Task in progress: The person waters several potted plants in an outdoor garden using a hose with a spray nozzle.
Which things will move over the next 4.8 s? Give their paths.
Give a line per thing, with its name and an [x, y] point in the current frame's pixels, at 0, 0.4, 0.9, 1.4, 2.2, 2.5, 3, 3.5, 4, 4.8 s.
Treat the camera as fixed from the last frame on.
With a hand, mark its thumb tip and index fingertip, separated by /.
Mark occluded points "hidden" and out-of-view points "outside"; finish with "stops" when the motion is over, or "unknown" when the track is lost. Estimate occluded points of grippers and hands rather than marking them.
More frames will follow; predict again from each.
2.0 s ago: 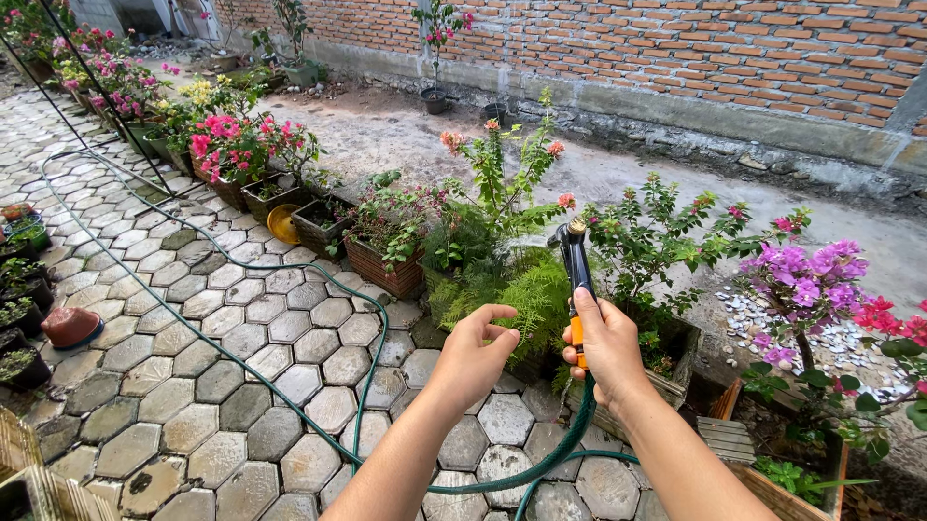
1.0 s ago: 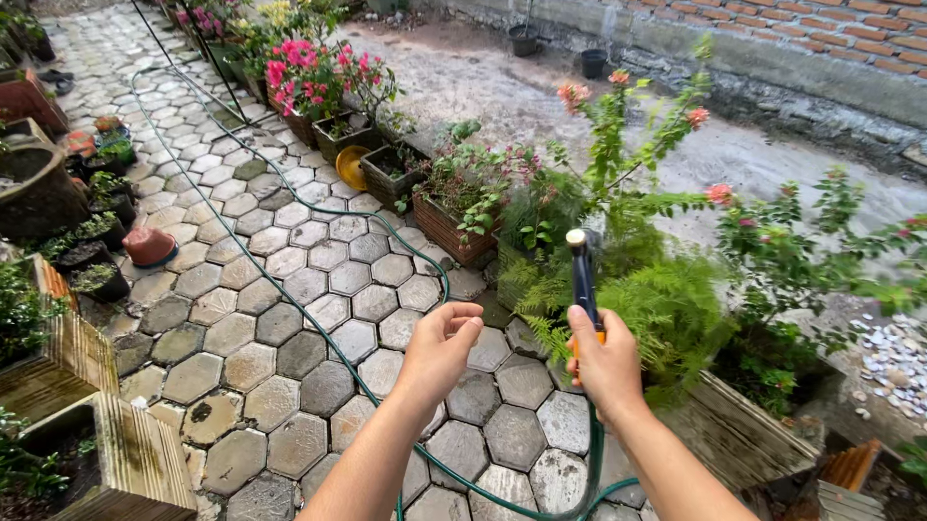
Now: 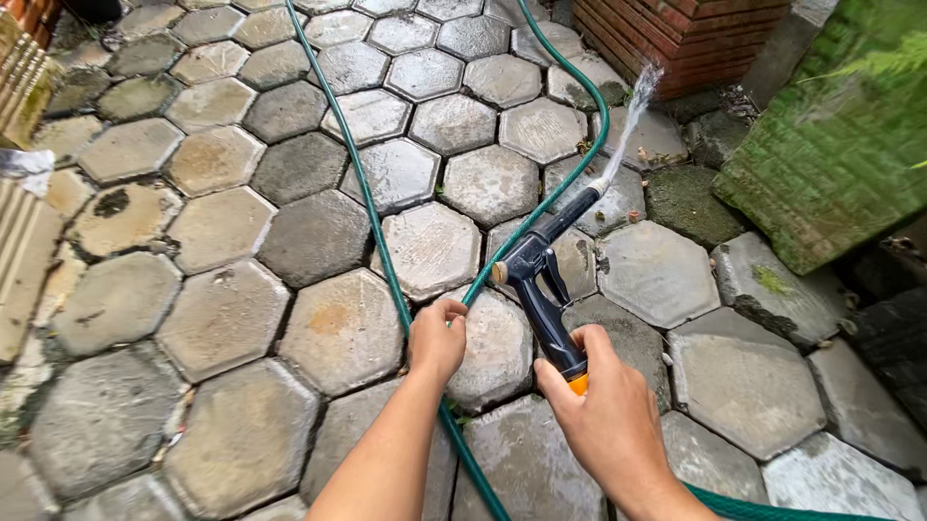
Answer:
black and orange spray nozzle: [543, 297] [566, 314] [809, 108] hidden hidden hidden hidden hidden hidden hidden
green garden hose: [466, 301] [470, 310] [219, 126] hidden hidden hidden hidden hidden hidden hidden
left hand: [460, 316]/[460, 310] [458, 335]/[453, 320] [291, 134]/[309, 197] unknown
right hand: [535, 361]/[574, 339] [560, 382]/[599, 363] [794, 316]/[802, 327] unknown

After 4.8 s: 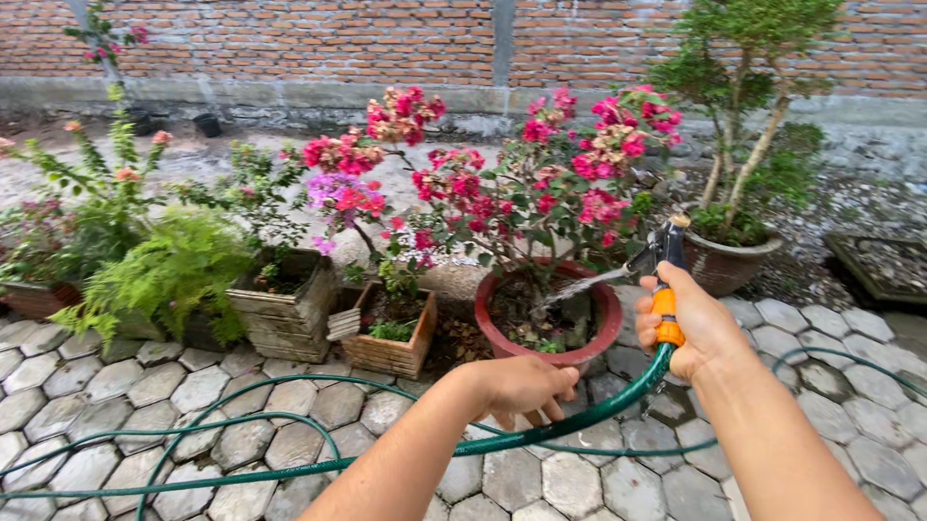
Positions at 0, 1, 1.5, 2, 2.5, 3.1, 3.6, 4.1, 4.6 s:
black and orange spray nozzle: [668, 265] [626, 268] [594, 262] [618, 306] [683, 285] [644, 285] [604, 276] [633, 279] [652, 282]
green garden hose: [558, 428] [556, 449] [538, 433] [617, 466] [680, 422] [668, 421] [634, 412] [660, 425] [683, 430]
left hand: [571, 370]/[566, 388] [555, 449]/[559, 438] [544, 432]/[548, 424] [518, 330]/[523, 334] [569, 292]/[570, 302] [565, 290]/[566, 299] [553, 287]/[556, 297] [564, 283]/[567, 293] [586, 283]/[586, 293]
right hand: [663, 265]/[645, 282] [628, 266]/[603, 283] [591, 275]/[582, 301] [622, 326]/[621, 357] [695, 306]/[701, 336] [653, 307]/[659, 335] [612, 295]/[623, 323] [638, 298]/[648, 329] [658, 303]/[670, 334]

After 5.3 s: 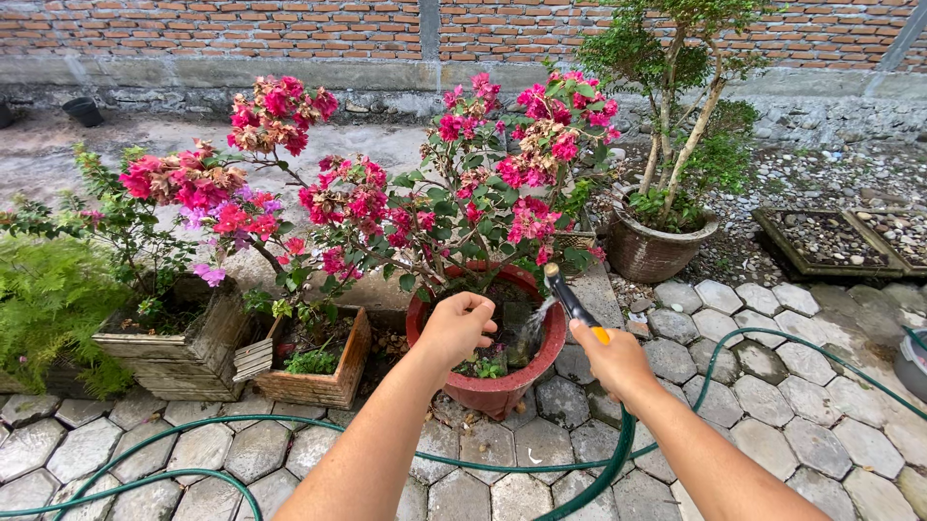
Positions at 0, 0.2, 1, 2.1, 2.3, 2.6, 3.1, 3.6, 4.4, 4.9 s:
black and orange spray nozzle: [569, 301] [562, 282] [496, 307] [593, 305] [578, 309] [533, 324] [521, 354] [585, 327] [598, 337] [634, 337]
green garden hose: [611, 470] [592, 457] [572, 470] [619, 491] [610, 492] [597, 498] [608, 516] [617, 513] outside [671, 498]
left hand: [489, 304]/[492, 311] [478, 294]/[481, 301] [458, 305]/[462, 311] [502, 309]/[505, 316] [499, 310]/[502, 317] [486, 315]/[489, 323] [483, 322]/[487, 329] [504, 324]/[506, 333] [523, 326]/[524, 335] [577, 307]/[575, 315]
right hand: [573, 323]/[591, 357] [567, 306]/[582, 341] [511, 332]/[531, 363] [596, 333]/[608, 371] [587, 339]/[598, 373] [549, 352]/[564, 385] [535, 375]/[559, 410] [588, 355]/[601, 389] [602, 368]/[612, 405] [637, 365]/[644, 401]

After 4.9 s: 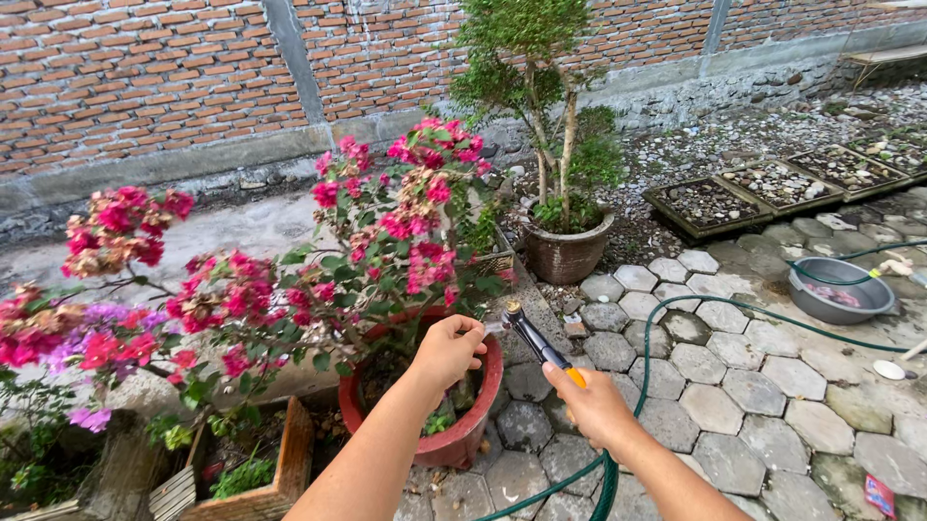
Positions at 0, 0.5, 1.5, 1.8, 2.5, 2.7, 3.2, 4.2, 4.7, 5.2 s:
black and orange spray nozzle: [539, 342] [633, 242] [616, 178] [637, 168] [669, 148] [640, 164] [620, 149] [628, 151] [632, 153] [638, 154]
green garden hose: [608, 488] [668, 389] [678, 280] [695, 260] [730, 238] [717, 242] [694, 235] [699, 238] [704, 240] [709, 240]
left hand: [479, 328]/[482, 336] [544, 234]/[545, 239] [531, 184]/[531, 192] [551, 172]/[548, 181] [606, 157]/[598, 166] [592, 160]/[584, 169] [568, 167]/[561, 175] [575, 173]/[569, 180] [580, 177]/[575, 184] [587, 176]/[583, 183]
right hand: [548, 367]/[564, 399] [645, 270]/[653, 300] [637, 195]/[651, 215] [657, 183]/[667, 204] [691, 158]/[695, 180] [659, 173]/[668, 192] [636, 160]/[648, 178] [643, 163]/[655, 181] [649, 166]/[660, 185] [654, 167]/[664, 188]

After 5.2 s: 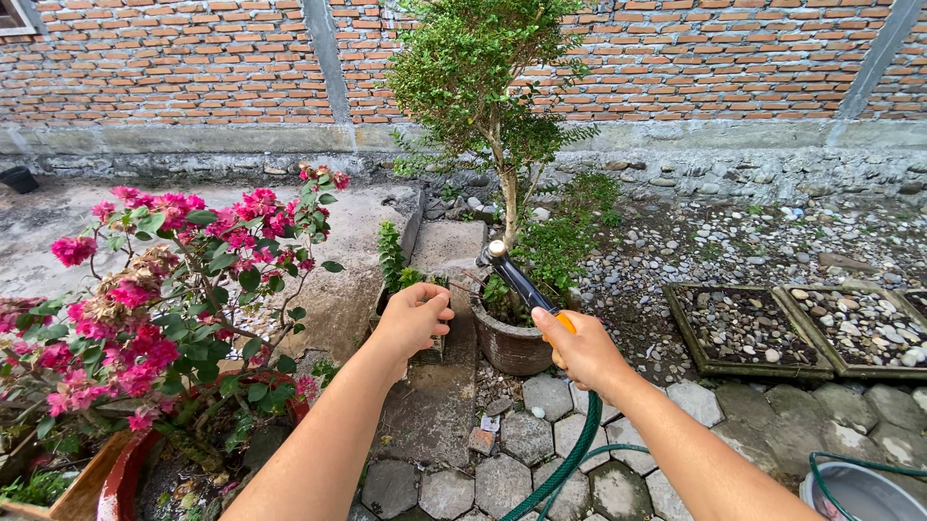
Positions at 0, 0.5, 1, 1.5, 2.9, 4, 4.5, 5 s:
black and orange spray nozzle: [523, 284] [526, 286] [523, 284] [527, 283] [608, 284] [582, 291] [569, 298] [564, 295]
green garden hose: [574, 457] [576, 459] [572, 461] [574, 461] [612, 472] [587, 473] [578, 487] [576, 480]
left hand: [444, 295]/[448, 300] [449, 292]/[453, 299] [448, 291]/[452, 295] [444, 293]/[449, 298] [507, 289]/[513, 292] [474, 286]/[482, 292] [474, 290]/[483, 293] [466, 286]/[476, 288]
right hand: [537, 312]/[551, 344] [541, 315]/[555, 348] [538, 313]/[554, 347] [543, 312]/[555, 345] [612, 311]/[622, 351] [581, 318]/[593, 355] [568, 325]/[582, 361] [561, 325]/[578, 360]

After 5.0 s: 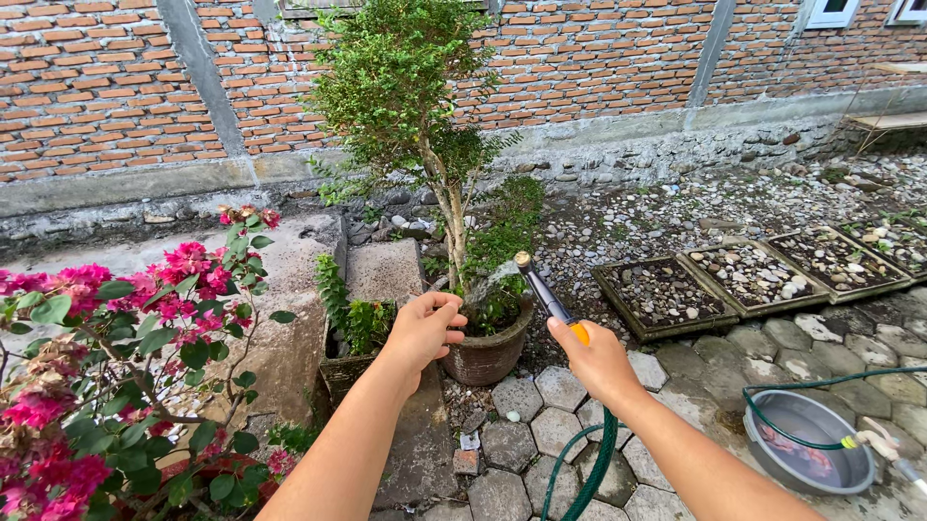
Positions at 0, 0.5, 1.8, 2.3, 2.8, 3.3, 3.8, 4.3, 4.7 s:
black and orange spray nozzle: [546, 294] [539, 293] [566, 302] [524, 309] [534, 294] [535, 290] [535, 291] [539, 293] [541, 299]
right hand: [551, 324]/[570, 353] [547, 322]/[567, 354] [572, 329]/[591, 364] [533, 336]/[551, 363] [539, 321]/[559, 355] [541, 318]/[560, 352] [541, 320]/[560, 354] [544, 321]/[563, 354] [546, 325]/[564, 358]

